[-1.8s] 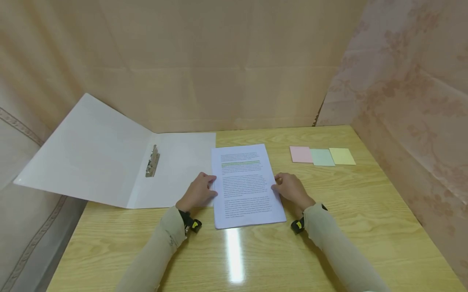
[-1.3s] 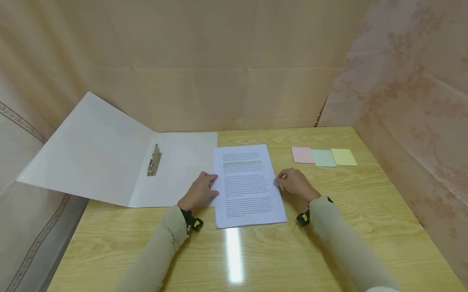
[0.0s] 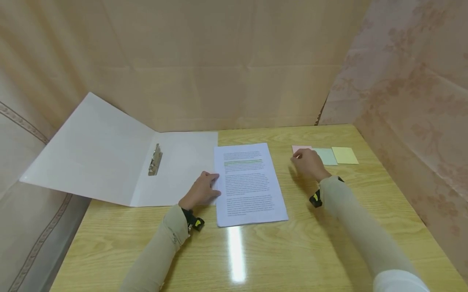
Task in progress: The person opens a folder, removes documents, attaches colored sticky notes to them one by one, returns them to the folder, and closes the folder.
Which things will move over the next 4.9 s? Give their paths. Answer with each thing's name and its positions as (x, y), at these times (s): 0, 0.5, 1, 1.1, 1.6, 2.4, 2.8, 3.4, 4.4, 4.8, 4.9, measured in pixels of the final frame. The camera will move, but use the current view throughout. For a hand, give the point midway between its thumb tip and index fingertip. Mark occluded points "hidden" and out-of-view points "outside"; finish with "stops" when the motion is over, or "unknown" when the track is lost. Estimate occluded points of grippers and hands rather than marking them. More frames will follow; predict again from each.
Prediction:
pink sticky note pad: (302, 150) (302, 150) (302, 150) (302, 150) (300, 151) (297, 157) (297, 158) (297, 156) (292, 159) (288, 163) (287, 165)
right hand: (293, 159) (297, 157) (299, 158) (299, 157) (300, 159) (301, 164) (300, 164) (302, 154) (297, 155) (293, 160) (292, 163)

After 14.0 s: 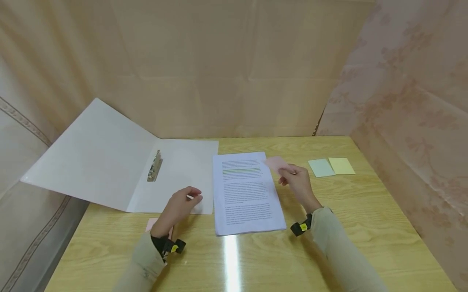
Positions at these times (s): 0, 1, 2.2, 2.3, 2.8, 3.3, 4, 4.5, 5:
single pink sticky note: (277, 165) (261, 173) (245, 185) (243, 185) (235, 192) (233, 198) (231, 202) (231, 196) (234, 194)
left hand: (202, 196) (225, 189) (238, 183) (237, 184) (230, 189) (228, 196) (229, 200) (231, 196) (229, 193)
right hand: (279, 170) (266, 173) (250, 186) (249, 187) (241, 188) (238, 195) (235, 199) (232, 193) (243, 190)

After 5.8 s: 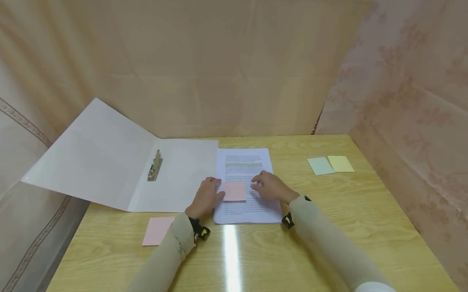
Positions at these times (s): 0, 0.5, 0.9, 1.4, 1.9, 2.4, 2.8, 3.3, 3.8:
right hand: (253, 185) (268, 175) (284, 171) (299, 170) (312, 167) (314, 171) (318, 169) (315, 173) (319, 164)

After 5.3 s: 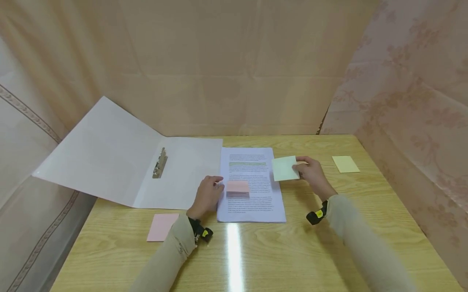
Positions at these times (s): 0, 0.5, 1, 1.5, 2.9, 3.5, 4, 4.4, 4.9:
green sticky note pad: (286, 169) (272, 172) (262, 176) (251, 181) (243, 187) (243, 189) (245, 195) (244, 196) (238, 201)
left hand: (224, 182) (229, 180) (234, 177) (237, 176) (237, 180) (236, 184) (239, 184) (243, 187) (238, 194)
right hand: (295, 162) (282, 167) (273, 171) (262, 174) (245, 191) (245, 192) (250, 189) (251, 185) (252, 183)

